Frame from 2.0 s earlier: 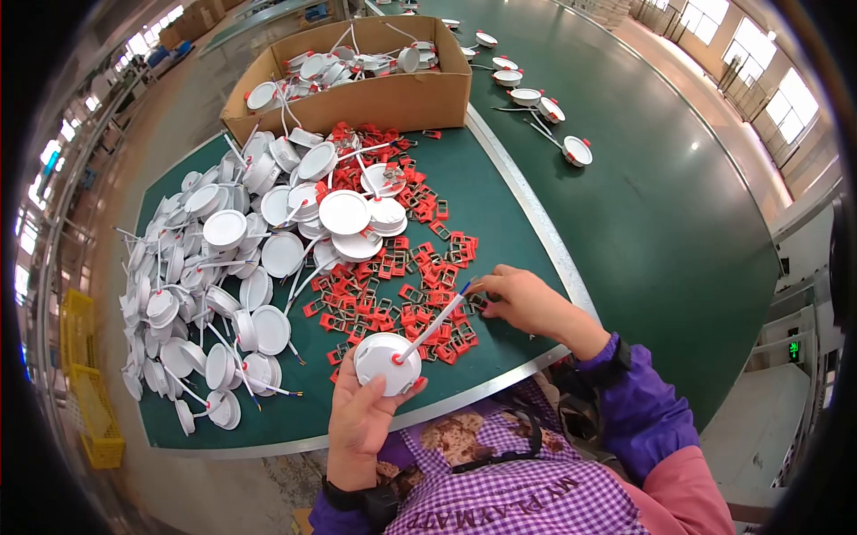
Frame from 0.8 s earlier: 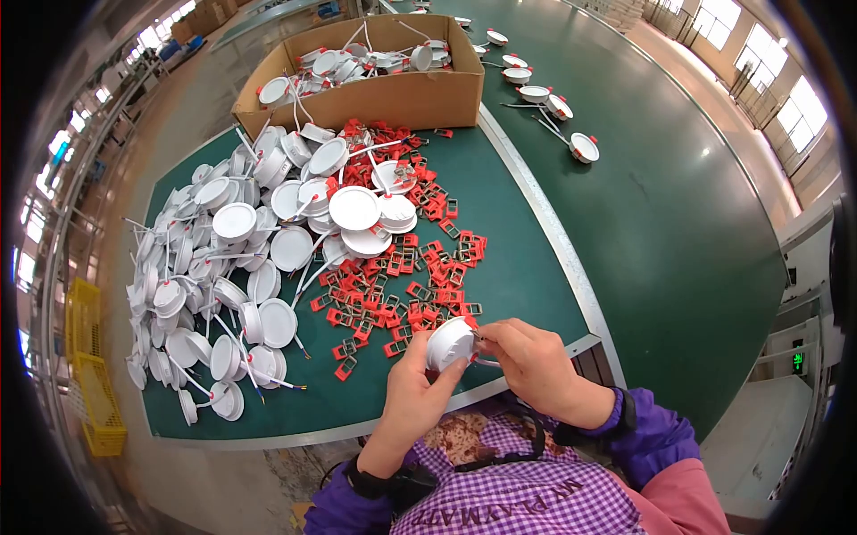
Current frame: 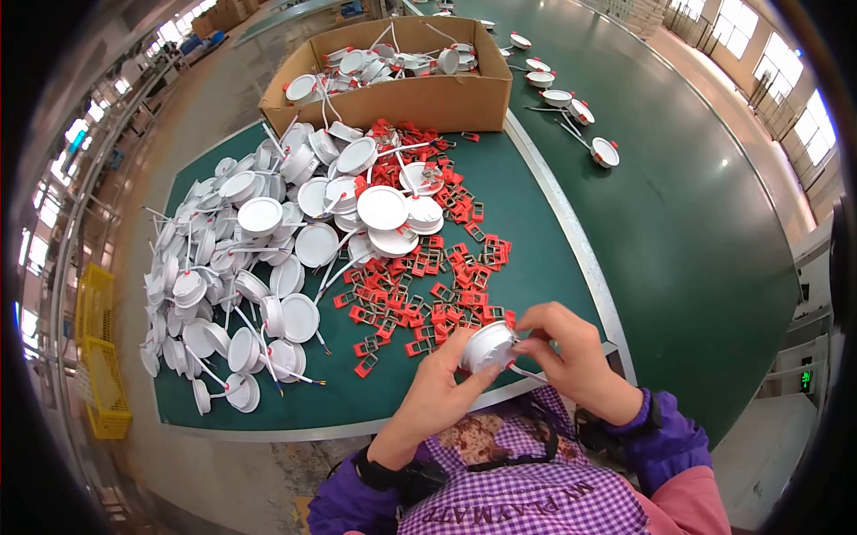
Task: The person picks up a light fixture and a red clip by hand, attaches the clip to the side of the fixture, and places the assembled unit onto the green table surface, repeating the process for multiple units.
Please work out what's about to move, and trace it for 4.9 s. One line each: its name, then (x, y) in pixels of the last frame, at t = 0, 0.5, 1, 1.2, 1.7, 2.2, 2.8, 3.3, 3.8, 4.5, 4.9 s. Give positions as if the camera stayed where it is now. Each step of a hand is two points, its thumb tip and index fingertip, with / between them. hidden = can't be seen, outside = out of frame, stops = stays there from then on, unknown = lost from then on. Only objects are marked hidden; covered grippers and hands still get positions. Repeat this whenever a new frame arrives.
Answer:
white round light fixture: (487, 348) (548, 319) (647, 189) stops
white round light fixture: (383, 207) (383, 207) (389, 201) (390, 209) (401, 227) (467, 323) (468, 330) (470, 333) (465, 328) (452, 345) (484, 363)
red spring clip: (512, 325) (565, 288) (662, 195) stops
red spring clip: hidden hidden (495, 311) (493, 314) (509, 308) (519, 307) (501, 318) (497, 318) (495, 309) hidden hidden
left hand: (500, 367)/(494, 341) (540, 358)/(534, 328) (380, 229)/(394, 196) (380, 230)/(392, 205) (396, 263)/(387, 233) (461, 338)/(453, 318) (475, 346)/(461, 316) (478, 352)/(467, 322) (463, 340)/(456, 312) (446, 351)/(441, 335) (464, 354)/(482, 339)
right hand: (520, 346)/(521, 326) (566, 317)/(554, 296) (535, 304)/(531, 293) (502, 322)/(498, 305) (512, 308)/(513, 309) (527, 313)/(523, 313) (510, 330)/(514, 320) (499, 336)/(503, 330) (495, 330)/(498, 300) (510, 351)/(504, 343) (494, 330)/(498, 316)

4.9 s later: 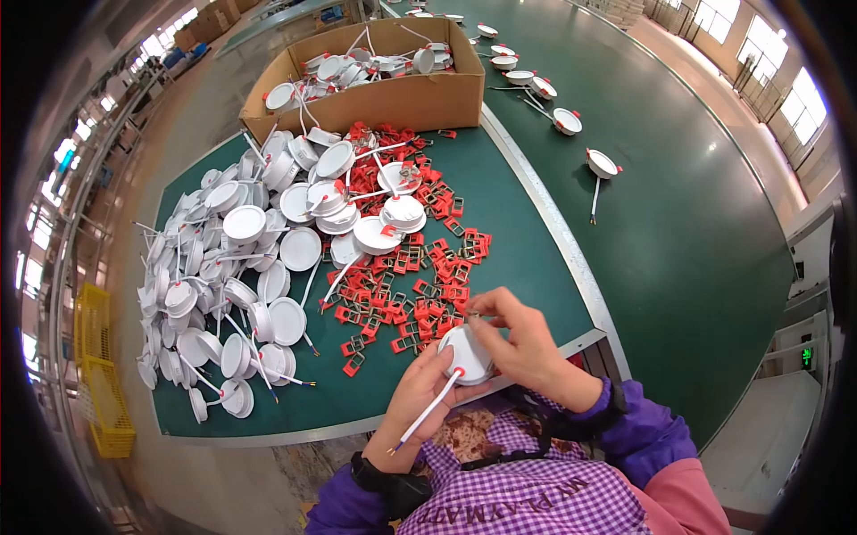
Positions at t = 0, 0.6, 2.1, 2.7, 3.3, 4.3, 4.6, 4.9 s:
white round light fixture: (466, 354) (419, 351) (422, 348) (486, 320) (592, 157) stops
white round light fixture: (376, 234) (376, 234) (376, 234) (376, 234) (379, 234) (422, 319) (429, 326) (429, 326)
red spring clip: (471, 313) (438, 329) (449, 324) (507, 296) (609, 155) stops
red spring clip: hidden hidden hidden hidden (481, 338) (486, 309) (458, 310) (456, 309)
left hand: (447, 347)/(465, 332) (445, 349)/(434, 330) (462, 361)/(449, 331) (489, 346)/(480, 310) (369, 246)/(374, 223) (422, 329)/(416, 307) (443, 337)/(425, 315) (443, 338)/(424, 318)
right hand: (474, 322)/(478, 307) (474, 328)/(476, 313) (486, 338)/(478, 318) (522, 320)/(511, 293) (491, 337)/(490, 318) (491, 308)/(493, 302) (468, 324)/(467, 309) (470, 328)/(470, 314)

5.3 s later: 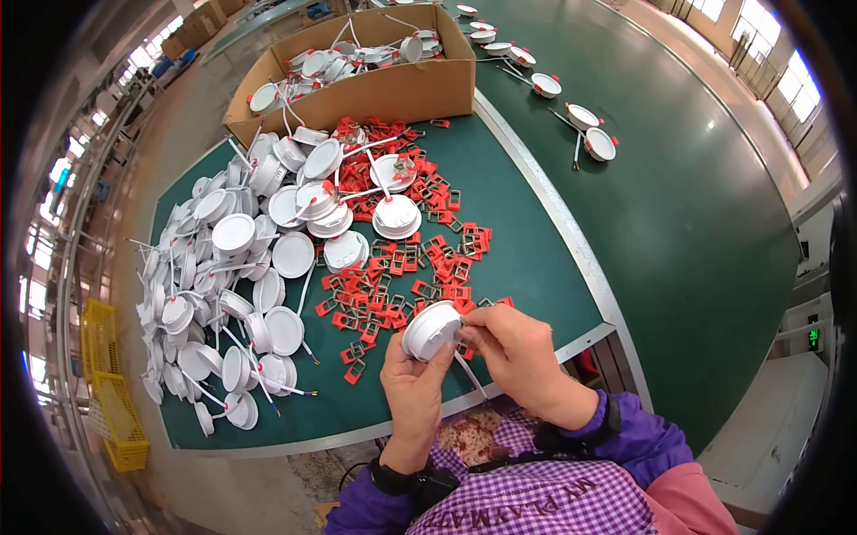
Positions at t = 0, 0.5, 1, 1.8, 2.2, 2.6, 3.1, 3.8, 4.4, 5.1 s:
white round light fixture: (431, 330) (437, 328) (413, 315) (441, 359) (455, 357) (452, 355) (460, 354) (487, 364) (601, 177) (601, 177)
red spring clip: hidden hidden hidden (468, 308) (473, 311) (467, 333) (476, 332) (503, 332) (613, 164) (613, 164)
left hand: (450, 345)/(431, 324) (454, 351)/(435, 308) (418, 335)/(398, 298) (446, 373)/(436, 348) (461, 372)/(449, 344) (464, 370)/(449, 350) (469, 371)/(454, 349) (494, 380)/(486, 351) (278, 395)/(271, 382) (244, 379)/(224, 351)
right hand: (467, 331)/(471, 321) (474, 319)/(470, 285) (488, 302)/(488, 278) (482, 322)/(477, 305) (480, 321)/(481, 307) (478, 347)/(479, 335) (489, 352)/(487, 342) (510, 358)/(504, 321) (574, 244)/(576, 228) (496, 301)/(501, 295)

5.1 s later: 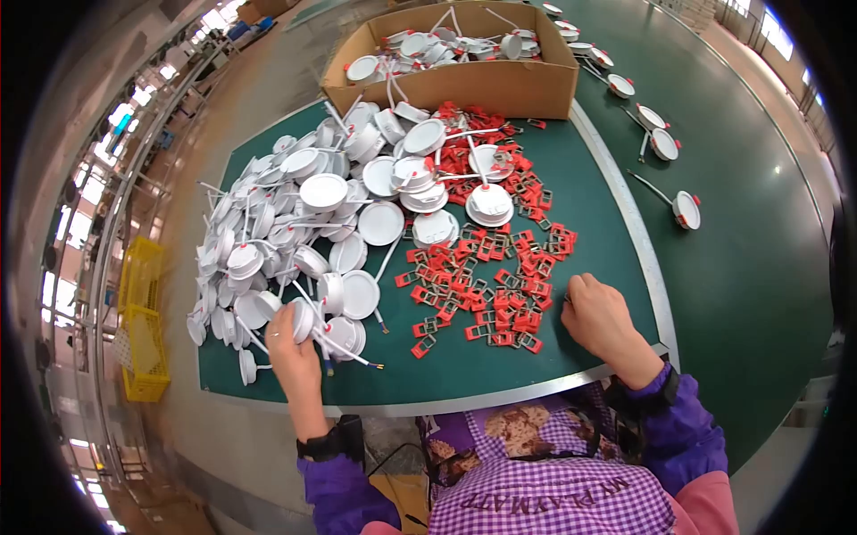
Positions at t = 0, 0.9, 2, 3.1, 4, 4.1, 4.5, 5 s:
white round light fixture: (301, 321) (516, 324) (505, 384) (473, 349) (505, 351) (506, 347) (525, 331) (539, 332)
red spring clip: (566, 293) (552, 312) (535, 365) (507, 356) hidden hidden hidden hidden
red spring clip: hidden hidden hidden (531, 281) (574, 283) (581, 274) (560, 295) (560, 312)
left hand: (303, 335)/(290, 305) (528, 336)/(515, 309) (515, 401)/(507, 375) (476, 367)/(474, 337) (516, 365)/(512, 339) (522, 362)/(518, 336) (545, 340)/(535, 319) (556, 339)/(546, 320)
right hand: (571, 303)/(577, 298) (561, 329)/(563, 315) (532, 388)/(536, 351) (558, 294)/(550, 280) (591, 296)/(589, 282) (601, 288)/(599, 277) (580, 318)/(581, 303) (573, 342)/(569, 325)

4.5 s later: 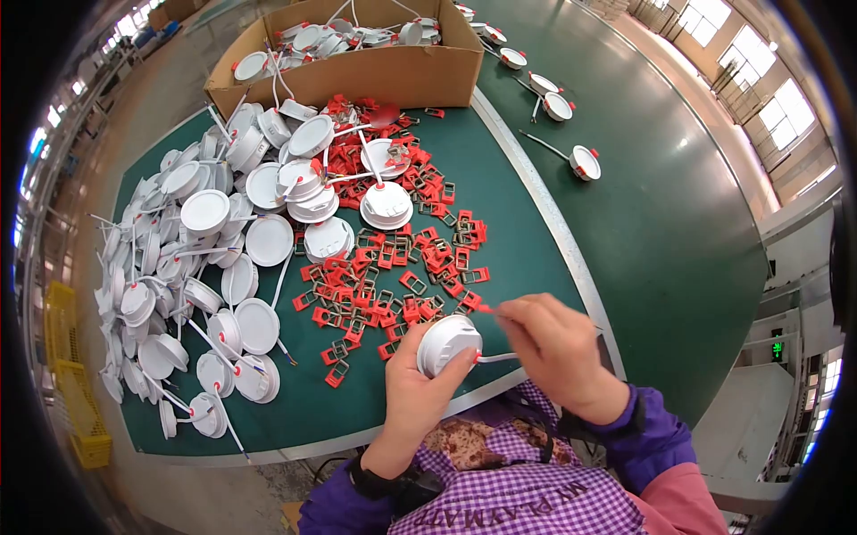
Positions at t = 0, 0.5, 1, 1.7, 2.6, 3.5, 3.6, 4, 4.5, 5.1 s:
white round light fixture: (449, 348) (482, 352) (494, 353) (587, 237) (646, 176) stops
white round light fixture: (257, 379) (257, 379) (257, 379) (257, 379) (297, 373) (450, 348) (458, 346) (459, 344) (460, 341) (460, 368)
red spring clip: (487, 309) (505, 331) (514, 327) (616, 230) (660, 177) stops
red spring clip: hidden hidden hidden hidden (469, 288) (507, 304) (481, 313) (490, 319) (488, 323) (489, 346)
left hand: (472, 350)/(455, 328) (483, 345)/(468, 326) (485, 356)/(474, 333) (350, 376)/(340, 368) (272, 369)/(249, 364) (453, 353)/(438, 324) (467, 350)/(449, 318) unknown
right hand: (508, 321)/(507, 306) (502, 346)/(496, 330) (502, 342)/(500, 324) (598, 245)/(600, 218) (474, 303)/(473, 282) (510, 304)/(513, 295) (500, 323)/(502, 309) (505, 333)/(508, 320) (501, 346)/(499, 332) (495, 369)/(492, 330)

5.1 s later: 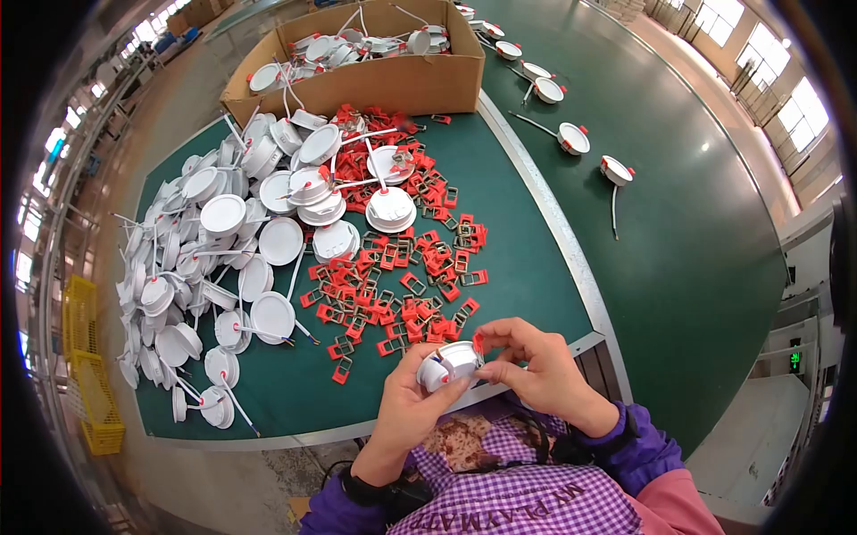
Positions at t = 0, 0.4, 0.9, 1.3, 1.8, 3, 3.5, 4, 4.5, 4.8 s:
white round light fixture: (449, 366) (435, 361) (422, 364) (435, 365) (443, 356) (464, 369) (606, 207) (608, 185) stops
white round light fixture: (272, 317) (272, 317) (272, 317) (272, 317) (272, 317) (272, 317) (272, 317) (284, 314) (301, 305) (255, 301)
red spring clip: (478, 346) (463, 338) hidden hidden hidden hidden hidden hidden hidden hidden
red spring clip: (474, 278) (474, 278) (483, 280) (478, 298) (468, 329) (484, 341) (572, 259) (628, 197) stops
red spring clip: (466, 310) (466, 310) (466, 310) (466, 310) (466, 310) (466, 310) (466, 310) (460, 320) (470, 327) (465, 328)
left hand: (467, 378)/(455, 353) (454, 371)/(438, 339) (415, 368)/(410, 339) (442, 374)/(429, 338) (459, 364)/(447, 340) (482, 383)/(472, 356) (285, 351)/(269, 300) (287, 336)/(269, 287) (314, 322)/(293, 287) (236, 317)/(246, 284)
right hand: (483, 370)/(482, 331) (478, 313)/(477, 296) (490, 287)/(494, 281) (501, 287)/(502, 283) (489, 347)/(487, 332) (492, 365)/(486, 330) (614, 230)/(620, 208) (475, 319)/(465, 309) (487, 328)/(481, 313) (480, 334)/(476, 317)

